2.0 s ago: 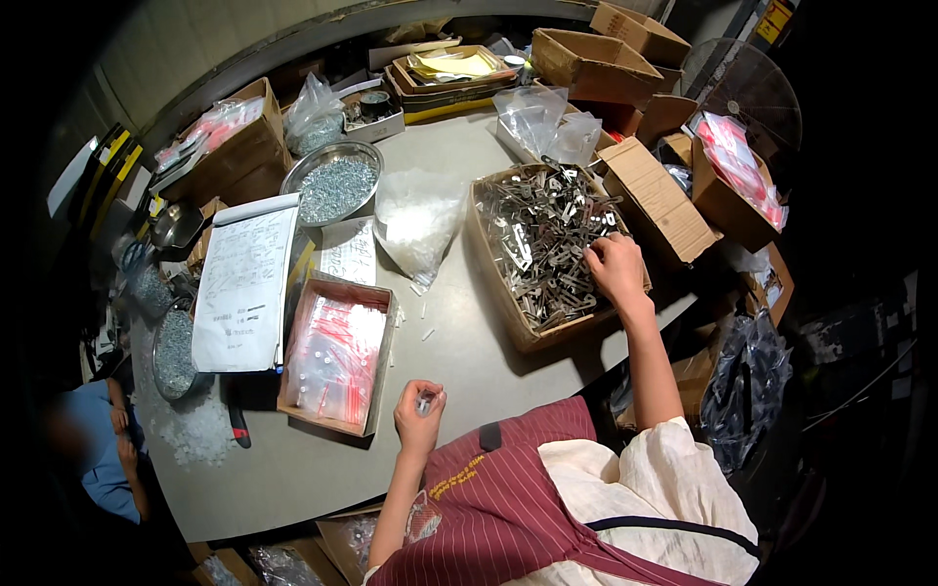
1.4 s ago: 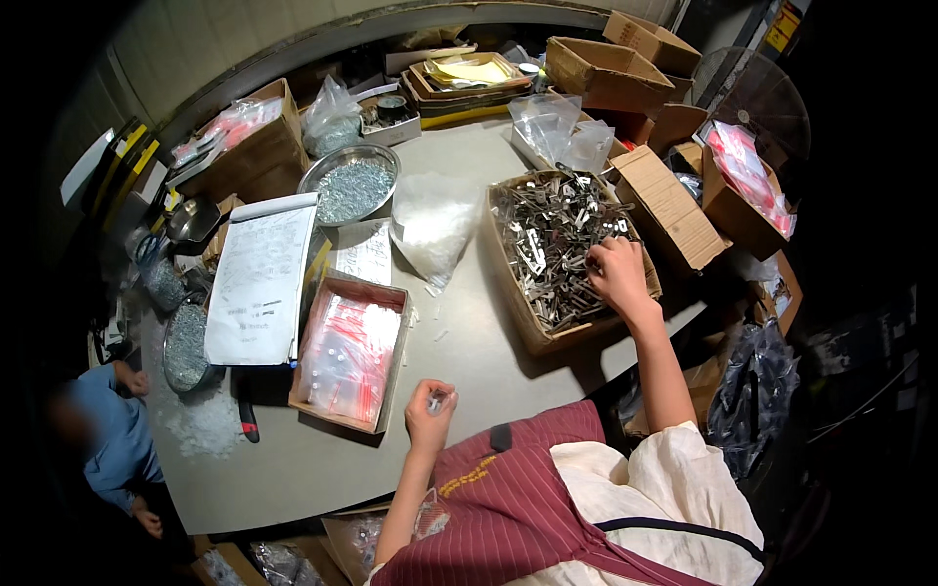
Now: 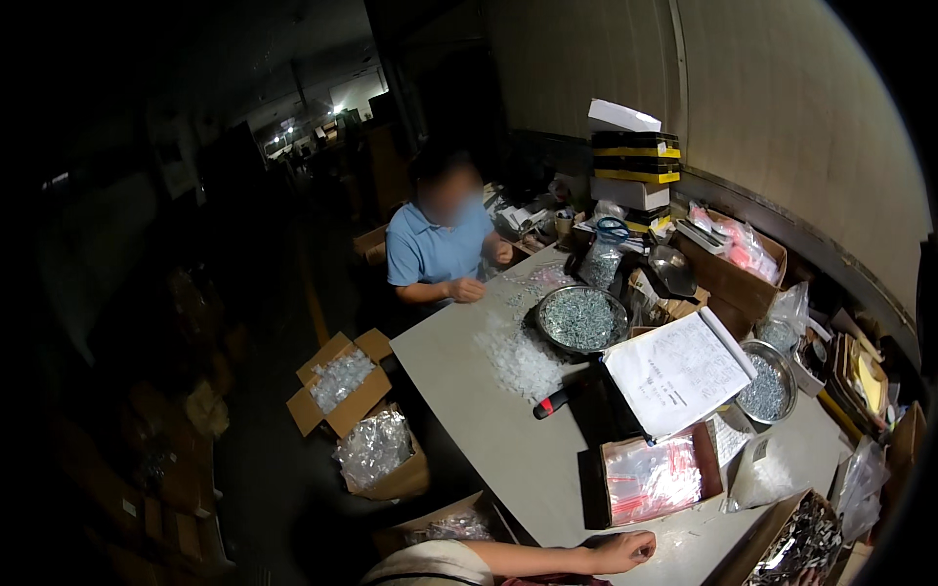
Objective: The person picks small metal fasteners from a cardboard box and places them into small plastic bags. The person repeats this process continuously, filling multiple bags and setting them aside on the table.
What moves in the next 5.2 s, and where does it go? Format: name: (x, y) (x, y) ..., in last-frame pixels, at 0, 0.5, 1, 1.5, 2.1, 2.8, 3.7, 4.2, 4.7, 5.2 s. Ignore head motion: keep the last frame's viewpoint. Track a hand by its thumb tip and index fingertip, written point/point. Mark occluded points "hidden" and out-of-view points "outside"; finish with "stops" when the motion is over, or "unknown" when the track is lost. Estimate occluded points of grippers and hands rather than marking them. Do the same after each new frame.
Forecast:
small clear zip bag: hidden hidden hidden hidden hidden (644, 564) (646, 562) (654, 552) (669, 531) (656, 543)
bunch of slotted metal brackets: hidden hidden hidden hidden (755, 575) (643, 566) (657, 562) (663, 556) (692, 534) (679, 550)
left hand: (643, 557)/(645, 551) (633, 558)/(635, 551) (638, 550)/(640, 544) (636, 554)/(637, 548) (640, 561)/(644, 554) (634, 573)/(643, 560) (642, 576)/(656, 561) (654, 564)/(665, 550) (662, 536)/(677, 524) (658, 555)/(664, 546)

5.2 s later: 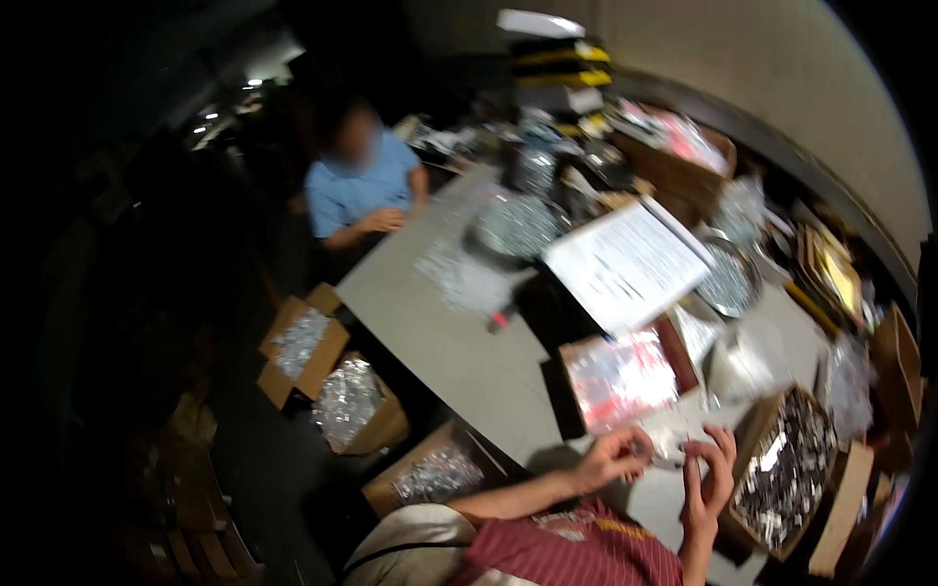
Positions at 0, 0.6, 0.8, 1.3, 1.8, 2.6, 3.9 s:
small clear zip bag: (638, 450) (628, 454) (640, 453) (624, 455) (607, 456) hidden hidden
bunch of slotted metal brackets: (664, 456) (636, 462) (648, 460) (627, 462) (604, 464) hidden hidden
left hand: (643, 462)/(648, 452) (638, 451)/(642, 443) (643, 449)/(642, 443) (646, 463)/(642, 457) (606, 441)/(608, 439) (476, 483)/(465, 478) (554, 425)/(559, 416)
right hand: (689, 461)/(692, 456) (649, 465)/(652, 453) (656, 467)/(656, 458) (649, 471)/(652, 463) (631, 477)/(628, 470) (624, 409)/(628, 397) (660, 368)/(656, 367)

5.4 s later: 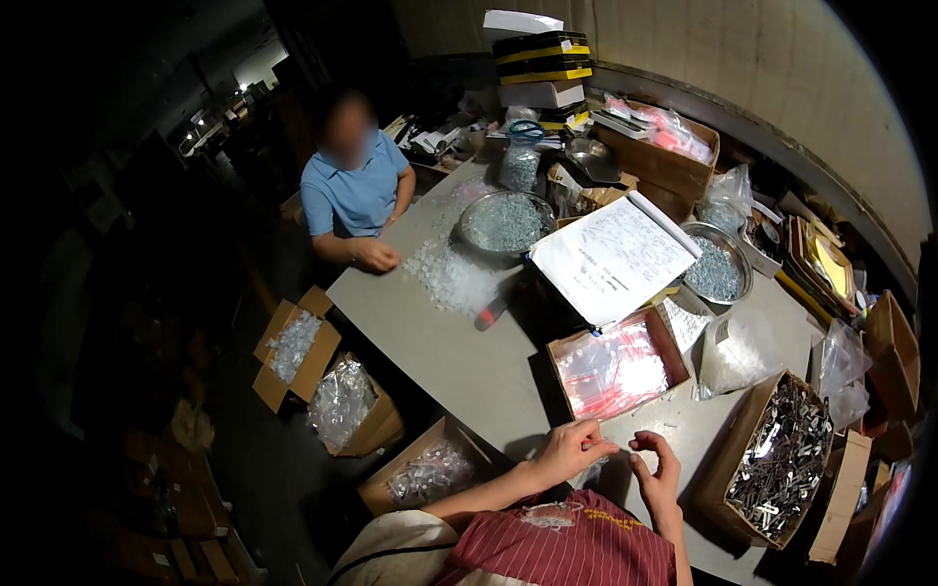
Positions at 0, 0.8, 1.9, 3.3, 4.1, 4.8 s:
bunch of white plastic plugs: hidden hidden (702, 393) (671, 415) hidden hidden
left hand: (609, 446)/(601, 441) (608, 463)/(622, 430) (615, 465)/(612, 449) (615, 462)/(611, 451) (637, 471)/(646, 452) (623, 474)/(632, 463)
right hand: (632, 458)/(638, 438) (622, 493)/(614, 465) (685, 417)/(691, 392) (664, 429)/(673, 415) (625, 468)/(627, 452) (615, 506)/(621, 478)

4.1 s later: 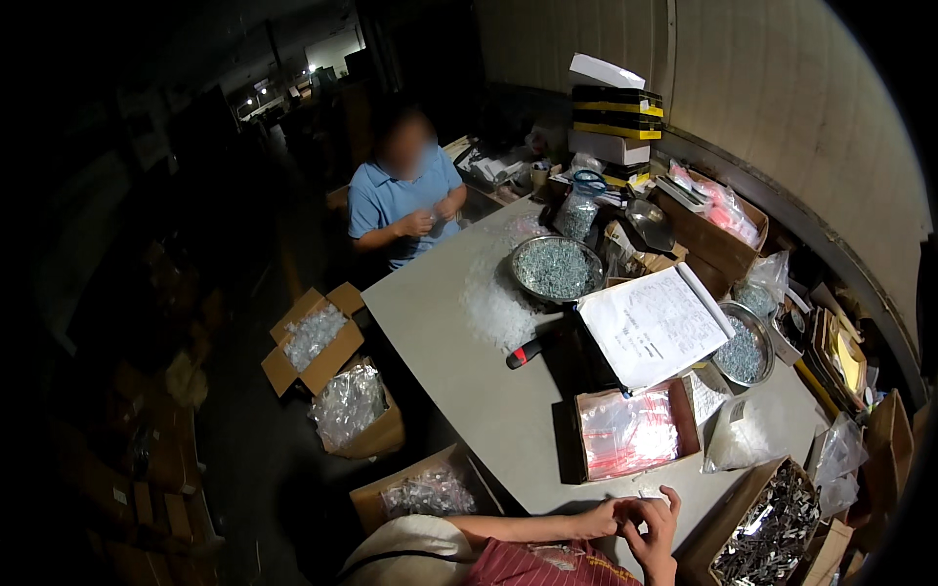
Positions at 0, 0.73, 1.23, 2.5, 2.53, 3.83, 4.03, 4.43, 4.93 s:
small clear zip bag: (621, 516) hidden hidden hidden hidden (593, 509) stops
left hand: (631, 531)/(644, 514) (618, 531)/(629, 522) (620, 528)/(621, 517) (610, 523)/(609, 515) (608, 522)/(607, 514) (605, 516)/(604, 510) (605, 515)/(603, 508) (603, 512)/(603, 504) (603, 509)/(599, 500)
right hand: (623, 526)/(628, 511) (607, 559)/(617, 534) (712, 542)/(730, 527) (765, 564)/(767, 564) (767, 563)/(768, 563) (759, 571)/(760, 575) (755, 574)/(754, 581) (749, 570)/(748, 577) (776, 582)/(771, 584)

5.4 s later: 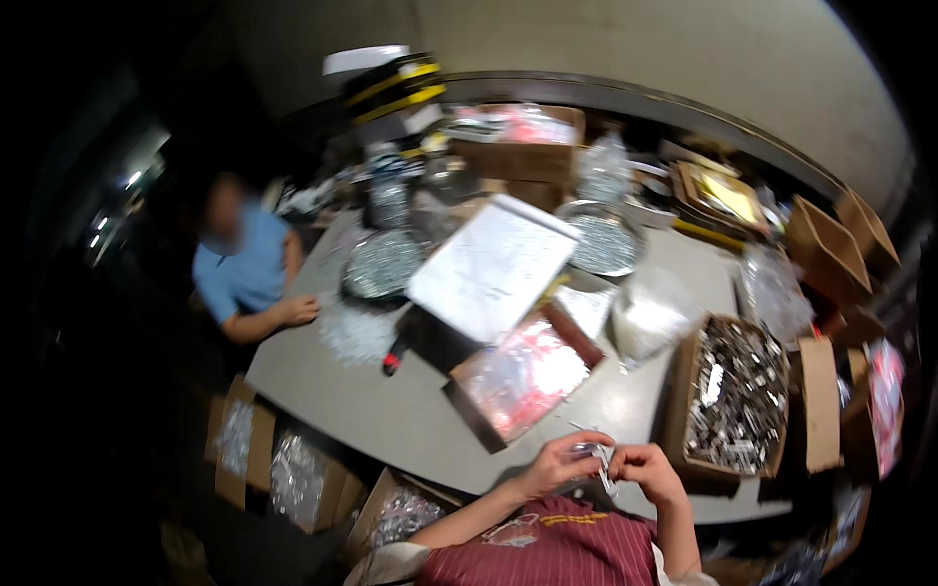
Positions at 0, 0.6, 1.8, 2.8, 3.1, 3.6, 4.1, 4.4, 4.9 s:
small clear zip bag: (585, 451) (557, 441) (584, 444) (570, 441) (564, 446) (568, 469) (588, 458) (579, 442) (564, 464)
bunch of slotted metal brackets: (605, 469) (584, 451) (596, 442) (595, 442) (608, 426) (572, 469) (586, 464) (580, 447) (564, 467)
left hand: (596, 462)/(606, 444) (572, 439)/(578, 433) (590, 447)/(587, 436) (579, 445)/(582, 427) (575, 452)/(572, 436) (575, 471)/(576, 459) (575, 478)/(596, 460) (566, 443)/(573, 434) (558, 455)/(555, 454)
right hand: (615, 472)/(613, 472) (591, 469)/(591, 451) (603, 437)/(604, 435) (612, 441)/(608, 447) (627, 434)/(625, 437) (588, 472)/(590, 469) (607, 435)/(607, 436) (599, 448)/(599, 441) (569, 462)/(573, 455)

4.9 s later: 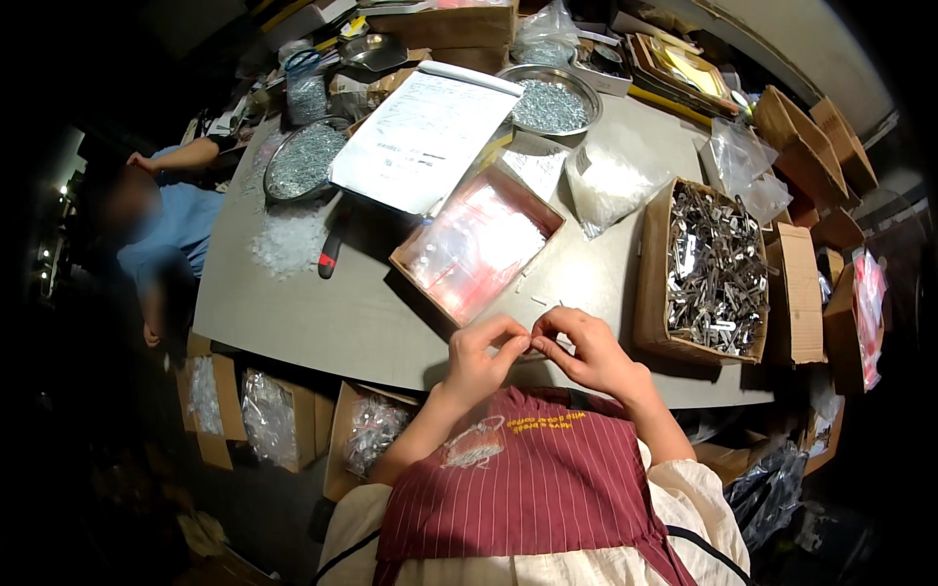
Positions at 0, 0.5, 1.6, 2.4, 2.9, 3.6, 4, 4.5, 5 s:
small clear zip bag: (532, 347) (370, 401) hidden hidden hidden hidden hidden hidden hidden
small clear zip bag: hidden (494, 266) (501, 367) (526, 347) (546, 360) (513, 357) (515, 354) (603, 334) (600, 323)
bunch of slotted metal brackets: hidden hidden hidden hidden hidden hidden (731, 295) (645, 324) (612, 326)
left hand: (524, 337)/(520, 336) (348, 384)/(355, 386) (502, 352)/(499, 350) (530, 355)/(524, 334) (543, 356)/(546, 340) (529, 359)/(519, 349) (530, 360)/(521, 351) (610, 334)/(611, 317) (602, 332)/(603, 315)
right hand: (537, 345)/(541, 336) (495, 272)/(502, 269) (572, 309)/(581, 301) (556, 346)/(543, 331) (579, 386)/(560, 362) (727, 311)/(729, 306) (726, 307)/(733, 304) (649, 329)/(656, 326) (618, 323)/(615, 325)

